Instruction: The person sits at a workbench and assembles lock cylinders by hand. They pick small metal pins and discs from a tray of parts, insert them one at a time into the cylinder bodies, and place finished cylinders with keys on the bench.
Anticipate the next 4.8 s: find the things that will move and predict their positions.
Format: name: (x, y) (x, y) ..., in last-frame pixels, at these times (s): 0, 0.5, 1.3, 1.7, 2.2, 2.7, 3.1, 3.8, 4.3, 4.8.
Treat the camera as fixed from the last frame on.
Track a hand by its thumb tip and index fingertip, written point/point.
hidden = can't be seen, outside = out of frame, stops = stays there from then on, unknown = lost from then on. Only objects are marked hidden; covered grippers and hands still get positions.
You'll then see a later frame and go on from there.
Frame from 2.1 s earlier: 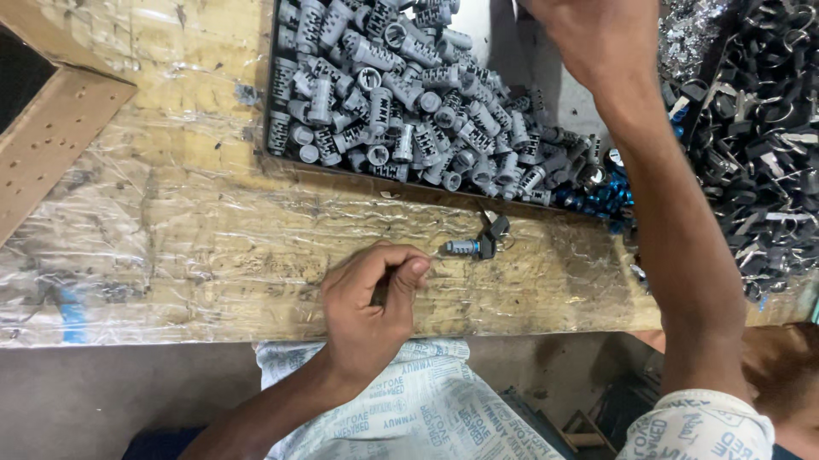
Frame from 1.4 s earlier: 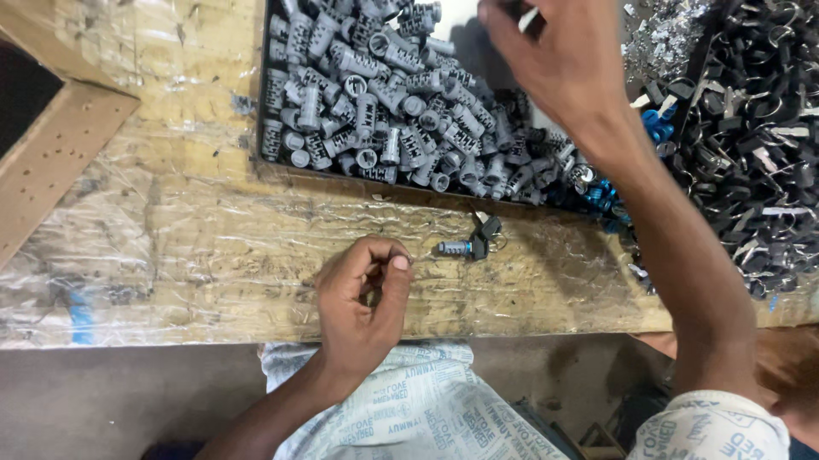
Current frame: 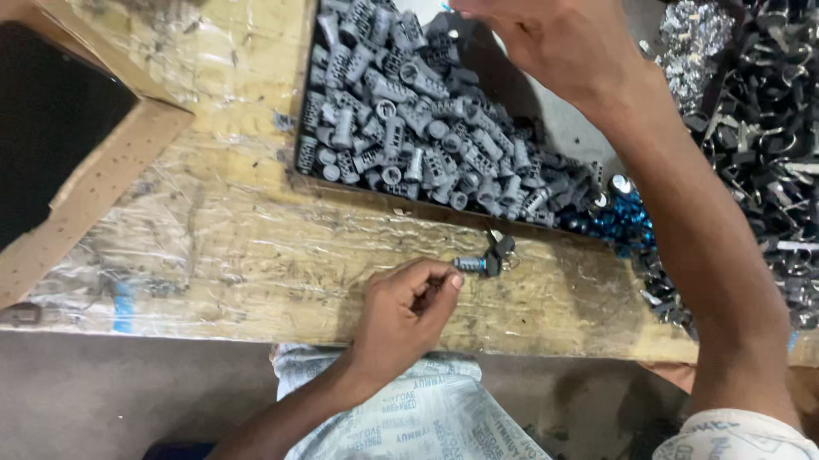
grey lock cylinder body: hidden hidden hidden hidden hidden hidden (477, 300) (473, 344) (492, 345) (466, 310)
left hand: (456, 283)/(457, 286) (451, 279)/(452, 280) (471, 355)/(489, 359) (469, 356)/(484, 350) (425, 288)/(438, 290) (406, 249)/(427, 268) (454, 296)/(454, 314) (472, 336)/(469, 344) (508, 367)/(488, 338) (463, 299)/(450, 296)
right hand: (484, 23)/(472, 10) outside (499, 365)/(518, 372) (484, 371)/(503, 368) unknown

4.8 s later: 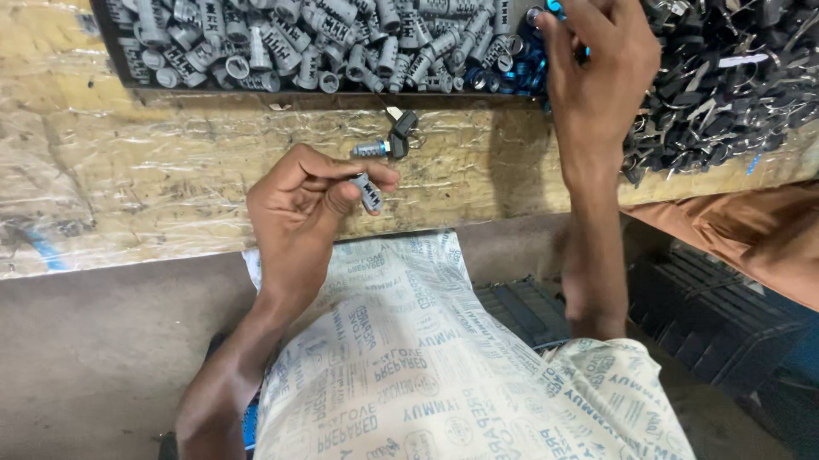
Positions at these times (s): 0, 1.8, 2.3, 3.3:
assembled lock cylinder with black keys: (386, 144) (386, 144) (386, 144) (382, 201)
grey lock cylinder body: (367, 193) (389, 214) (402, 273) (332, 207)
blue cylinder cap: hidden hidden (405, 267) (337, 202)
left hand: (359, 182)/(351, 181) (384, 209)/(387, 197) (401, 257)/(395, 248) (337, 207)/(344, 188)
right hand: (546, 25)/(556, 7) outside (400, 272)/(408, 245) (407, 204)/(423, 186)

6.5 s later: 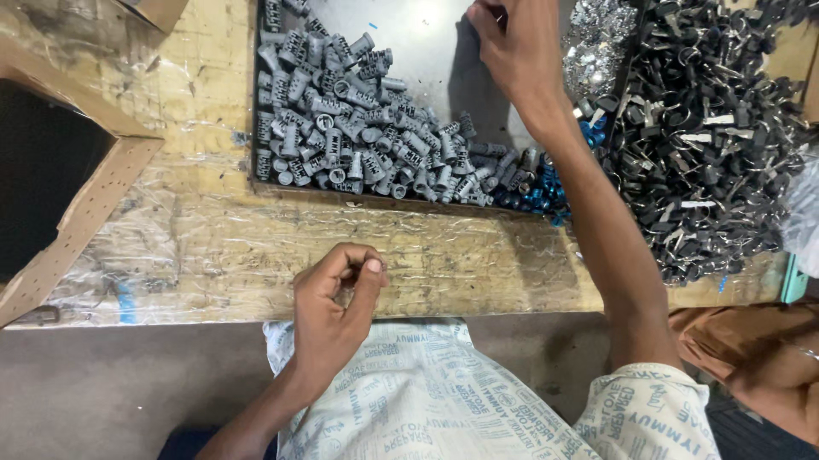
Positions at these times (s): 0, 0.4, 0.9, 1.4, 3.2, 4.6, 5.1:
left hand: (375, 265)/(378, 269) (374, 264)/(380, 271) (388, 272)/(392, 276) (391, 265)/(397, 274) (355, 255)/(366, 260) (406, 277)/(416, 274) (391, 260)/(405, 273)
right hand: outside (490, 41)/(487, 53) (502, 78)/(501, 64) (496, 127)/(492, 127) unknown

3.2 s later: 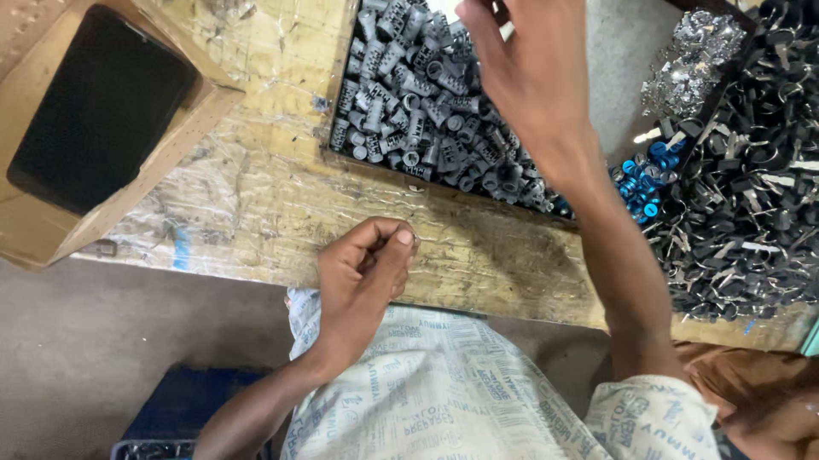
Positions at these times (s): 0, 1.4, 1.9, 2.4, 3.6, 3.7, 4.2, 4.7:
grey lock cylinder body: hidden hidden (576, 126) (497, 304) (485, 326) (486, 321) (427, 285) (437, 271)
left hand: (408, 240)/(416, 247) (454, 271)/(463, 269) (444, 252)/(453, 267) (479, 296)/(489, 308) (498, 336)/(493, 312) (486, 326)/(483, 309) (426, 278)/(424, 269) (437, 266)/(435, 257)

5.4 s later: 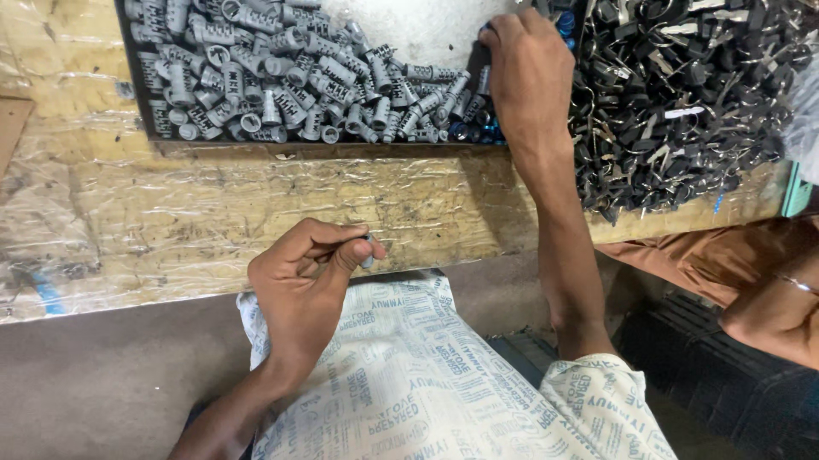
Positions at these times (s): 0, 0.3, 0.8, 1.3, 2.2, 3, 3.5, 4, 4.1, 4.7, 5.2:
grey lock cylinder body: (367, 252) (381, 248) (378, 304) (335, 250) (382, 270) (389, 230) (369, 217) (361, 210) stops
blue cylinder cap: (425, 167) (387, 238) (362, 242) (338, 246) (387, 267) (383, 234) (381, 216) (376, 208) stops
pair of black-headed keys on a ring: hidden hidden hidden hidden (446, 245) (423, 225) (408, 213) (401, 206) stops
left hand: (364, 244)/(362, 235) (375, 255)/(371, 244) (382, 290)/(387, 263) (345, 249)/(341, 236) (388, 273)/(386, 255) (388, 252)/(412, 233) (349, 239)/(356, 216) (367, 219)/(381, 210) (374, 238)/(391, 234) (314, 217)/(318, 214) (327, 211)/(336, 215)
right hand: (487, 36)/(490, 33) (397, 246)/(400, 239) (372, 308)/(383, 270) (509, 79)/(521, 104) (438, 256)/(444, 249) (484, 186)/(462, 191) unknown

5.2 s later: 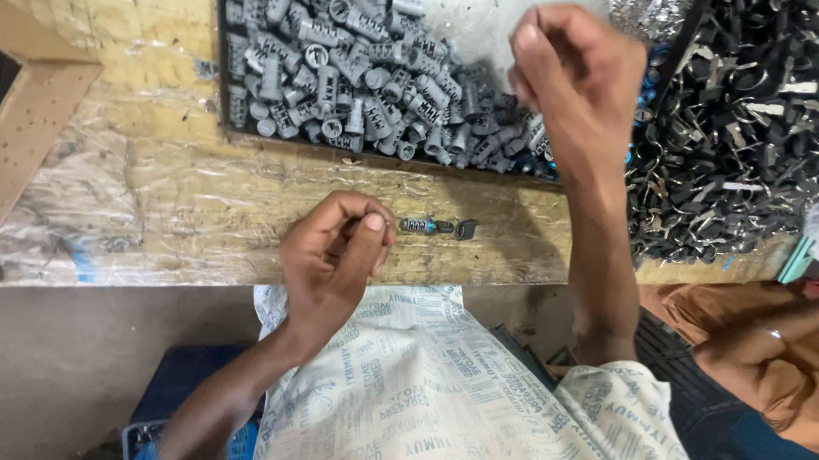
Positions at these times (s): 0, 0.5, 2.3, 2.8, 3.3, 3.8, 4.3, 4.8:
left hand: (380, 220)/(388, 225) (446, 255)/(438, 247) (364, 219)/(371, 225) (369, 234)/(378, 237) (359, 223)/(371, 234) (406, 249)/(423, 250) (397, 257)/(414, 254) (412, 249)/(425, 244)
right hand: (524, 50)/(517, 61) (467, 242)/(469, 239) unknown

